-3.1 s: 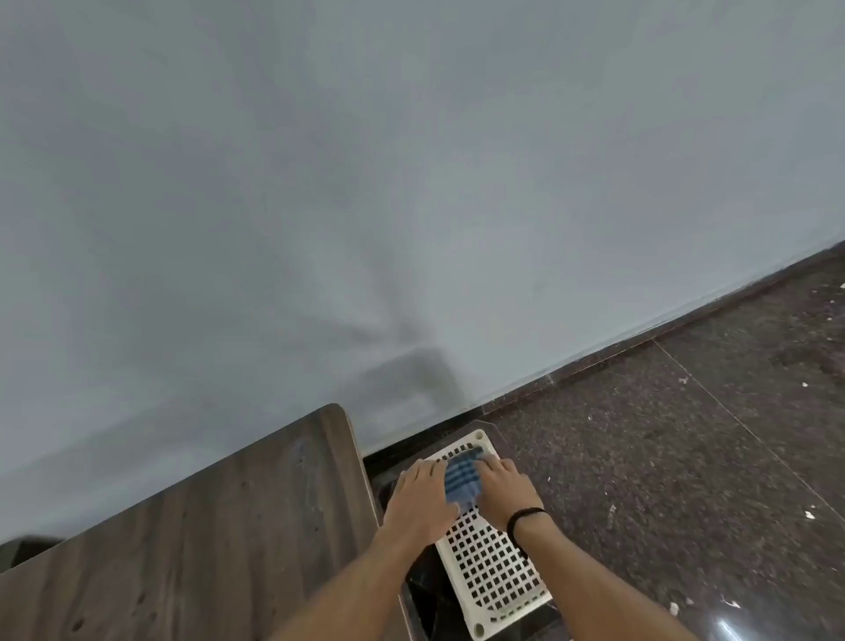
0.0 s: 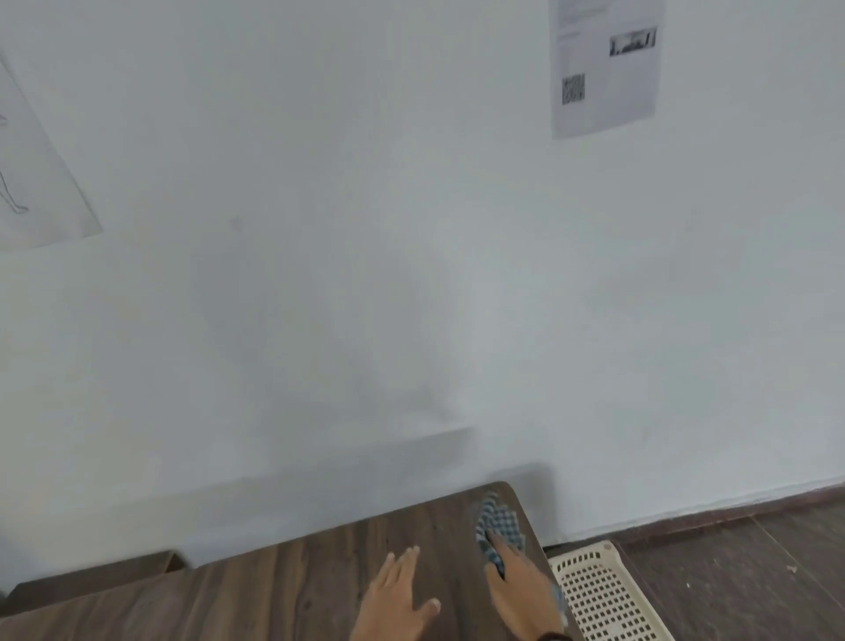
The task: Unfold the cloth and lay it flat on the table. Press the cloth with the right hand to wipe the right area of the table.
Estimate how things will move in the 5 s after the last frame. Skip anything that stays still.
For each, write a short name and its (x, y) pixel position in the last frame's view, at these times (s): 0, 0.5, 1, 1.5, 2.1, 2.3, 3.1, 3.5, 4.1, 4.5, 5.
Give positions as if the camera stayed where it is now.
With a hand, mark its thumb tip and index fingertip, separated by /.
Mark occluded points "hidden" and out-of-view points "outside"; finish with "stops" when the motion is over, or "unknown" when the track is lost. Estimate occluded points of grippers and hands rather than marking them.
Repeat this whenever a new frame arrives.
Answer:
blue checkered cloth: (506, 539) (496, 576) (505, 573) (503, 554) (493, 529) (500, 523) (496, 513) (472, 515) (498, 550) (482, 526) (493, 521)
left hand: (436, 594)/(412, 540) (423, 617)/(397, 563) (431, 595)/(405, 547) (432, 606)/(404, 543) stops
right hand: (485, 554)/(489, 521) (466, 597)/(468, 557) (468, 595)/(475, 568) (470, 559)/(475, 523) (459, 534)/(468, 504) (467, 526)/(480, 496) (461, 510)/(476, 492) (442, 512)/(451, 486) (465, 550)/(471, 518) (451, 524)/(458, 496) (461, 518)/(470, 490)

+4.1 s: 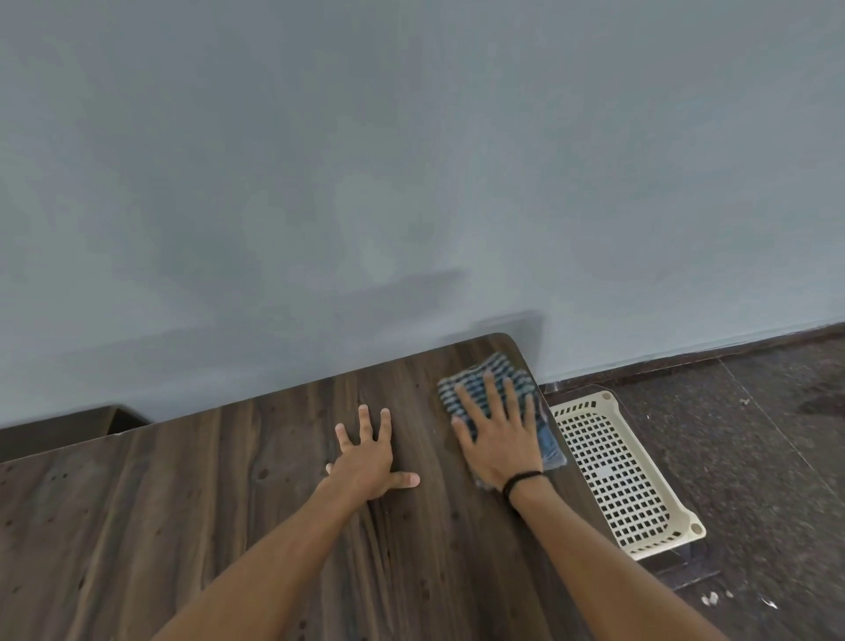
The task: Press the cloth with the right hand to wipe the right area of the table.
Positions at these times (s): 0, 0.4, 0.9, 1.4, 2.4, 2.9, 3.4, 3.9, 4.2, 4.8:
blue checkered cloth: (499, 415) (476, 388) (491, 382) (513, 410) (535, 515) (559, 507) (581, 538) (577, 592) (598, 640) outside
left hand: (418, 481)/(383, 411) (415, 480)/(381, 410) (415, 478)/(381, 410) (414, 476)/(381, 410) (453, 563)/(420, 453) (447, 559)/(418, 450) (445, 558)/(417, 454) (455, 573)/(417, 460) (453, 574)/(416, 461) outside/(434, 546)
right hand: (458, 416)/(465, 379) (440, 386)/(447, 354) (452, 379)/(463, 347) (471, 410)/(480, 376) (484, 512)/(491, 464) (511, 501)/(518, 455) (530, 528)/(537, 477) (526, 600)/(523, 537) outside/(536, 575) outside/(562, 572)

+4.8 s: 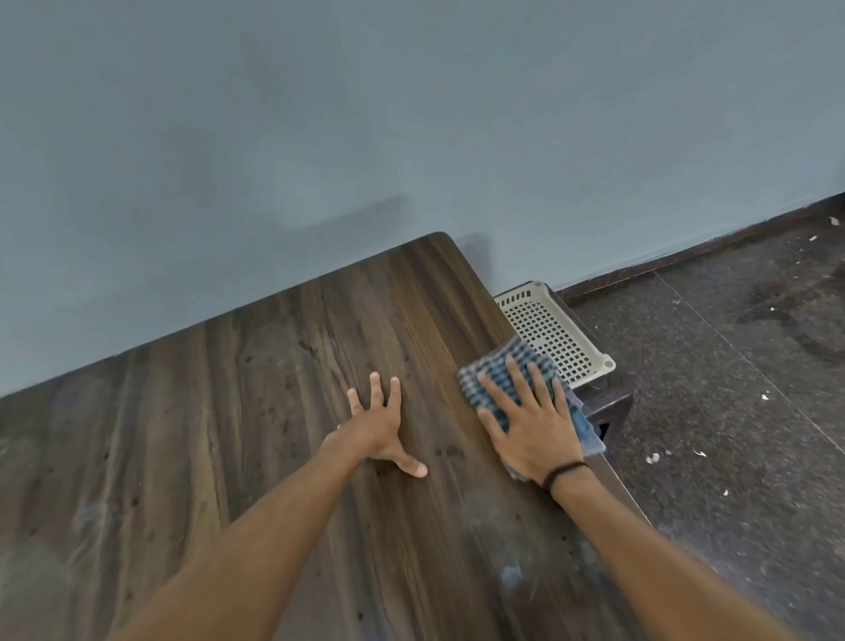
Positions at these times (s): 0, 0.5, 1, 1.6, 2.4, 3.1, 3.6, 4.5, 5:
blue checkered cloth: (527, 406) (538, 439) (529, 474) (557, 485) (590, 534) (587, 529) (596, 532) (546, 549) (500, 510)
left hand: (421, 477)/(391, 380) (422, 479)/(391, 378) (422, 481)/(390, 379) (423, 476)/(392, 383) (447, 512)/(408, 405) (449, 511)/(408, 404) (448, 512)/(408, 404) (406, 489)/(371, 394) (360, 446)/(332, 362)
right hand: (480, 408)/(484, 371) (496, 447)/(492, 406) (487, 487)/(479, 442) (508, 489)/(503, 444) (538, 545)/(525, 492) (540, 558)/(529, 509) (548, 556)/(539, 504) (490, 567)/(493, 511) (454, 529)/(444, 479)

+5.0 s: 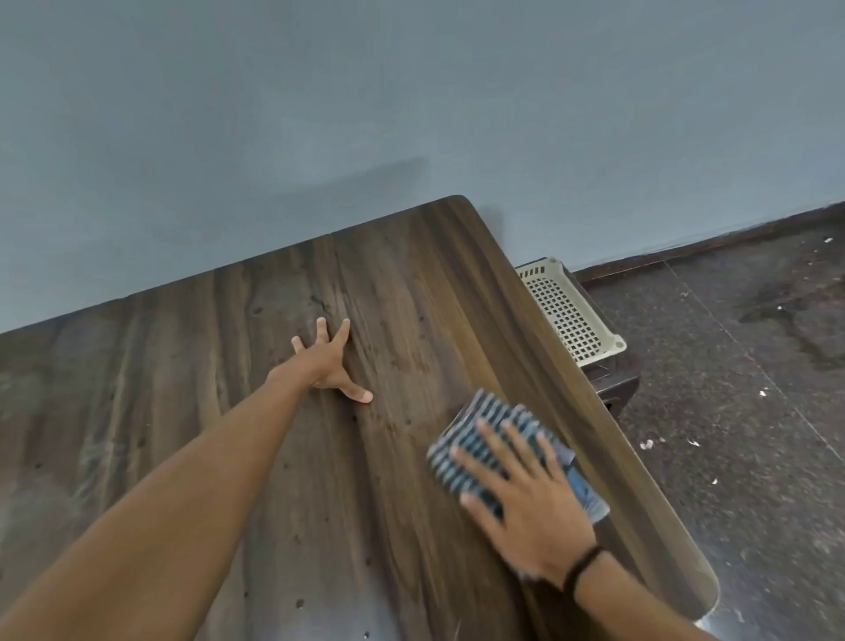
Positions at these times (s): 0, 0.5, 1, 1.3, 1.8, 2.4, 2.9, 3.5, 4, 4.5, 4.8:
blue checkered cloth: (512, 473) (479, 431) (446, 353) (443, 348) (448, 301) (429, 258) (424, 253) (413, 240) (389, 251) (378, 241) (402, 231)
left hand: (370, 405)/(345, 321) (371, 403)/(345, 322) (369, 404)/(343, 323) (352, 361)/(323, 290) (349, 353)/(318, 288) (350, 356)/(320, 288) (349, 319)/(322, 258) (349, 319)/(323, 257) (349, 318)/(322, 257) (318, 328)/(296, 264) (316, 328)/(296, 264)
right hand: (465, 488)/(457, 440) (435, 443)/(433, 398) (404, 356)/(414, 321) (403, 346)/(410, 312) (408, 301)/(418, 272) (393, 258)/(403, 235) (388, 253)/(395, 231) (380, 237)/(388, 216) (357, 253)/(361, 230) (341, 243)/(350, 221) (364, 229)/(374, 211)

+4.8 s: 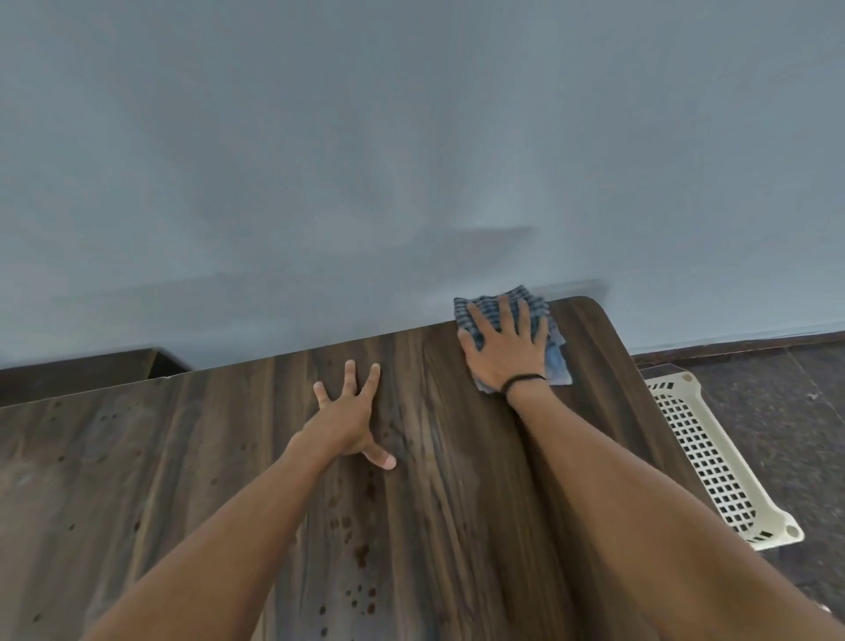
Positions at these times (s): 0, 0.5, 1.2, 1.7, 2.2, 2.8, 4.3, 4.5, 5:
blue checkered cloth: (511, 338) (476, 396) (474, 391) (455, 420) (466, 428) (490, 522) outside (489, 592) outside
left hand: (392, 465)/(372, 364) (389, 470)/(369, 370) (358, 503)/(351, 392) (361, 501)/(354, 390) (361, 498)/(352, 390) (378, 543)/(359, 423) (371, 573)/(358, 443) outside/(362, 525) outside/(364, 579)
right hand: (463, 331)/(475, 303) (433, 392)/(438, 355) (429, 383)/(444, 348) (409, 421)/(418, 380) (415, 422)/(430, 383) (440, 518)/(451, 464) (439, 639)/(448, 568) (428, 589)/(443, 527) outside/(512, 616)

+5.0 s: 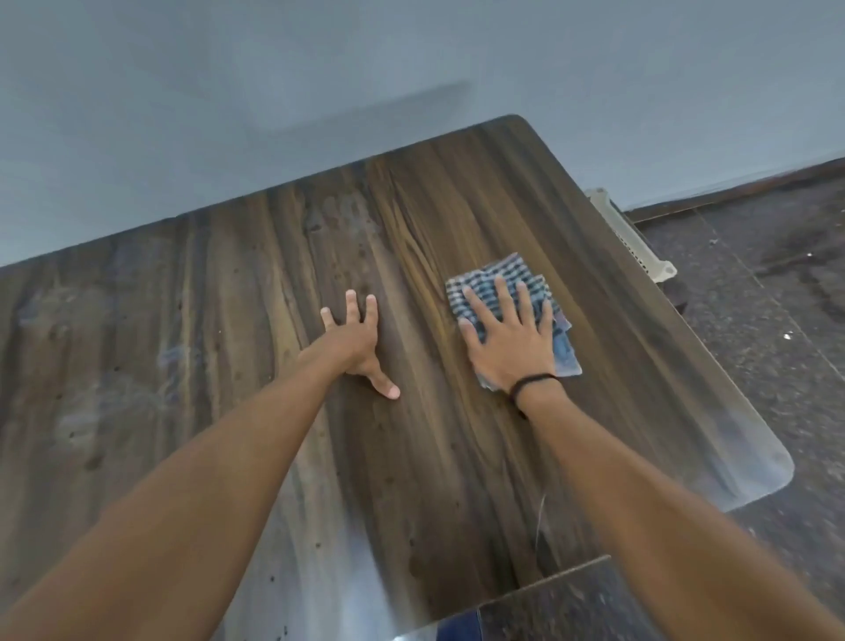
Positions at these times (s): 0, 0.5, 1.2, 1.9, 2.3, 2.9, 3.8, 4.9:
blue checkered cloth: (511, 321) (541, 387) (534, 454) (552, 492) (508, 436) (510, 450) (453, 339) (402, 297)
left hand: (397, 399)/(365, 297) (398, 398)/(366, 296) (396, 396)/(364, 295) (394, 395)/(357, 299) (352, 383)/(324, 293) (350, 381)/(322, 291) (339, 336)/(314, 252) (309, 290)/(284, 221)
right hand: (463, 324)/(469, 291) (492, 394)/(490, 351) (485, 463)/(485, 413) (502, 514)/(498, 457) (455, 444)/(460, 397) (459, 455)/(467, 406) (404, 353)/(412, 314) (369, 304)/(367, 273)

